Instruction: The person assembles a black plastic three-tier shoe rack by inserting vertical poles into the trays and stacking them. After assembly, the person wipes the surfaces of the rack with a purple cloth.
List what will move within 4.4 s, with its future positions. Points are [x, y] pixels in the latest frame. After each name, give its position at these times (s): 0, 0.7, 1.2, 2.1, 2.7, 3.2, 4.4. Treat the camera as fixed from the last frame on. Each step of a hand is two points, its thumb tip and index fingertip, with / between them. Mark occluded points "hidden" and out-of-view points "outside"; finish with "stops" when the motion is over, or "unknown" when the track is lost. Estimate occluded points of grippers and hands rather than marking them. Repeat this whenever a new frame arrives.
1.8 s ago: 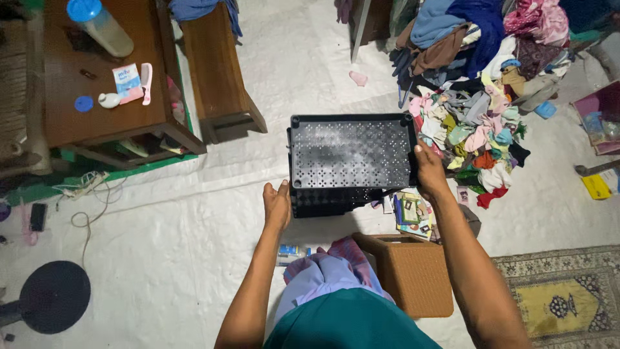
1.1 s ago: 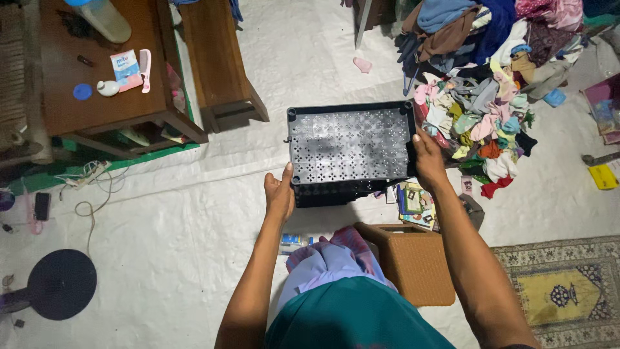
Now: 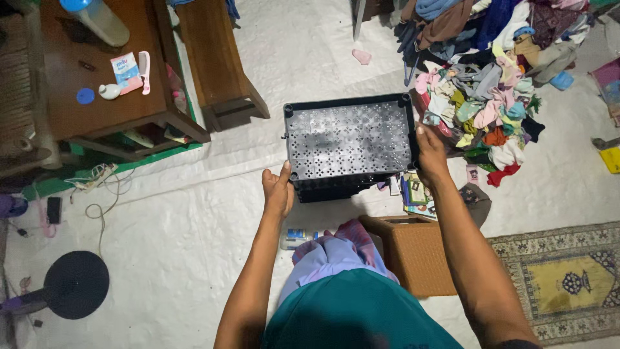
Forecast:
black plastic tiered rack: [350, 144] [351, 145] [357, 146] [352, 141] [349, 138] [348, 134] [344, 131]
left hand: [287, 164]/[277, 173] [288, 163]/[285, 174] [294, 166]/[288, 168] [301, 142]/[292, 148] [304, 140]/[288, 147] [301, 138]/[285, 145] [414, 133]/[389, 146]
right hand: [419, 129]/[412, 123] [326, 195]/[323, 186] [294, 189]/[301, 193] [298, 190]/[302, 192] [406, 172]/[409, 158] [418, 159]/[407, 156] [393, 168]/[394, 160]

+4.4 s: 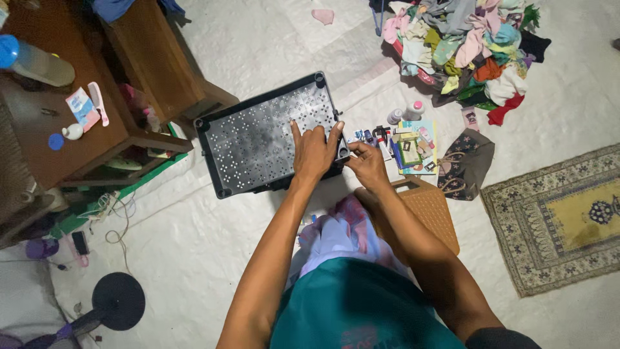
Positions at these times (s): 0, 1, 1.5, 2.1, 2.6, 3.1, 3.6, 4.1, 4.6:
black plastic tiered rack: [271, 138] [270, 146] [278, 158] [278, 164] [272, 164] [290, 168] [299, 160] [288, 157] [286, 155]
left hand: [341, 126]/[324, 142] [337, 136]/[327, 159] [325, 106]/[319, 123] [324, 95]/[316, 109] [322, 96]/[313, 107] [217, 128]/[208, 125] [252, 144]/[253, 149] [261, 135]/[259, 133] [261, 132]/[263, 131]
right hand: [342, 161]/[342, 152] [350, 131]/[342, 114] [330, 113]/[325, 100] [327, 113]/[323, 107] [328, 106]/[318, 104] [333, 113]/[329, 111] [213, 142]/[217, 130] [214, 136]/[227, 132] [211, 141]/[217, 136]

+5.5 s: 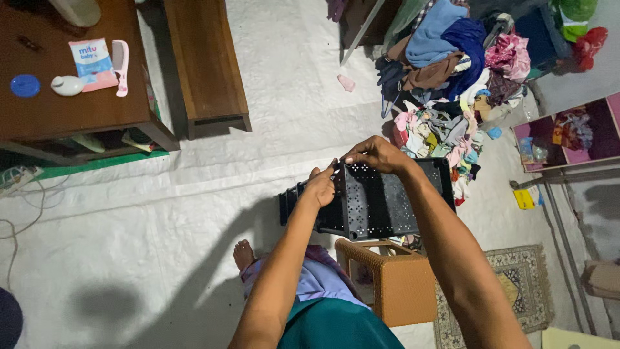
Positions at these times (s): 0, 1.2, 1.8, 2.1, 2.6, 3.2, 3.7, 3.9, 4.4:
left hand: [333, 165]/[325, 166] [337, 172]/[319, 170] [344, 150]/[337, 158] [339, 150]/[337, 153] [323, 148]/[319, 155] [330, 146]/[320, 160] [346, 186]/[332, 200] [345, 184]/[330, 196] [315, 143]/[302, 157]
right hand: [348, 162]/[345, 160] [348, 163]/[348, 164] [351, 156]/[348, 154] [398, 138]/[393, 133] [434, 147]/[431, 153] [447, 165]/[438, 163] [452, 196]/[441, 200] [448, 188]/[439, 194] [419, 154]/[411, 160]

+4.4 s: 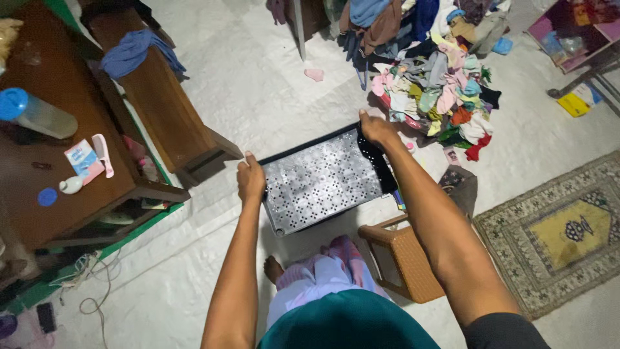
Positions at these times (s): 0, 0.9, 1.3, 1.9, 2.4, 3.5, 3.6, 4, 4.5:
black plastic tiered rack: [325, 179] [317, 178] [313, 176] [313, 184] [298, 187] [301, 185] [305, 179] [310, 184] [309, 187]
left hand: [248, 153]/[251, 168] [244, 153]/[250, 168] [240, 155]/[244, 168] [237, 160]/[241, 176] [217, 208]/[211, 205] [278, 227]/[270, 219] [279, 228]/[271, 220] [281, 238]/[273, 234] [275, 246]/[267, 259]
right hand: [362, 113]/[364, 120] [354, 113]/[356, 125] [354, 114]/[352, 128] [354, 119]/[350, 132] [354, 122]/[345, 134] [347, 200]/[351, 190] [348, 197]/[353, 190] [359, 200]/[361, 196] [370, 208]/[371, 202]

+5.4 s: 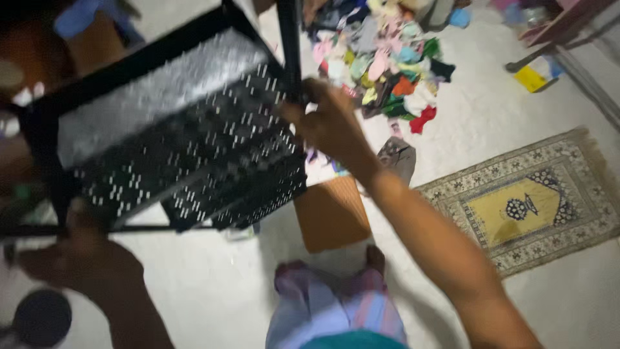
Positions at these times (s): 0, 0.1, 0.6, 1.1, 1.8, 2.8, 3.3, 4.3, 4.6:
black plastic tiered rack: [194, 145] [200, 139] [231, 171] [236, 180] [225, 154] [237, 153] [233, 137] stops
left hand: [86, 207]/[47, 227] [92, 210]/[56, 226] [141, 219]/[113, 248] [160, 220]/[147, 249] [181, 227]/[186, 235] [210, 232]/[195, 231] [233, 234]/[192, 232] [358, 199]/[335, 181] [377, 189]/[355, 172]
right hand: [279, 106]/[289, 99] [282, 93]/[295, 87] [315, 114]/[314, 117] [323, 112]/[323, 117] [325, 127]/[330, 133] [356, 123]/[358, 96] [394, 175]/[395, 155] [416, 159]/[417, 125] [441, 147]/[442, 111]

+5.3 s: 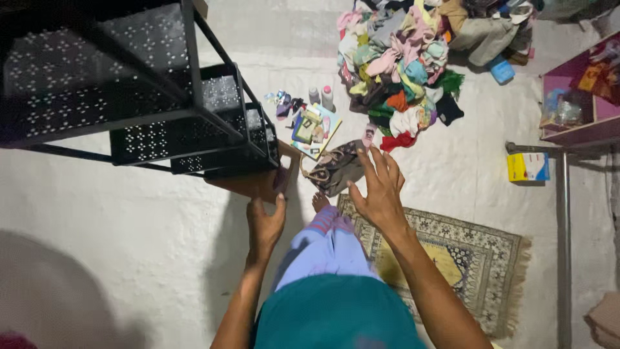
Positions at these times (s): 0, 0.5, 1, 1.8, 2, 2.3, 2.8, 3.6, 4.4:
black plastic tiered rack: [150, 107] [150, 107] [150, 107] [150, 107] [150, 107] [150, 107] [150, 107] [150, 107] [84, 182]
purple cloth: hidden hidden hidden [262, 173] [262, 173] [255, 168] [341, 139] outside [154, 2]
left hand: [283, 195]/[262, 185] [316, 155]/[301, 146] [323, 152]/[313, 150] [275, 197]/[275, 201] [273, 202]/[272, 205] [290, 212]/[288, 213] [329, 180]/[324, 180] [70, 39]/[95, 60] outside
right hand: [350, 185]/[361, 149] [350, 139]/[355, 108] [348, 121]/[345, 93] [331, 123]/[323, 111] [333, 111]/[321, 98] [338, 128]/[331, 122] [332, 149]/[327, 147] outside outside

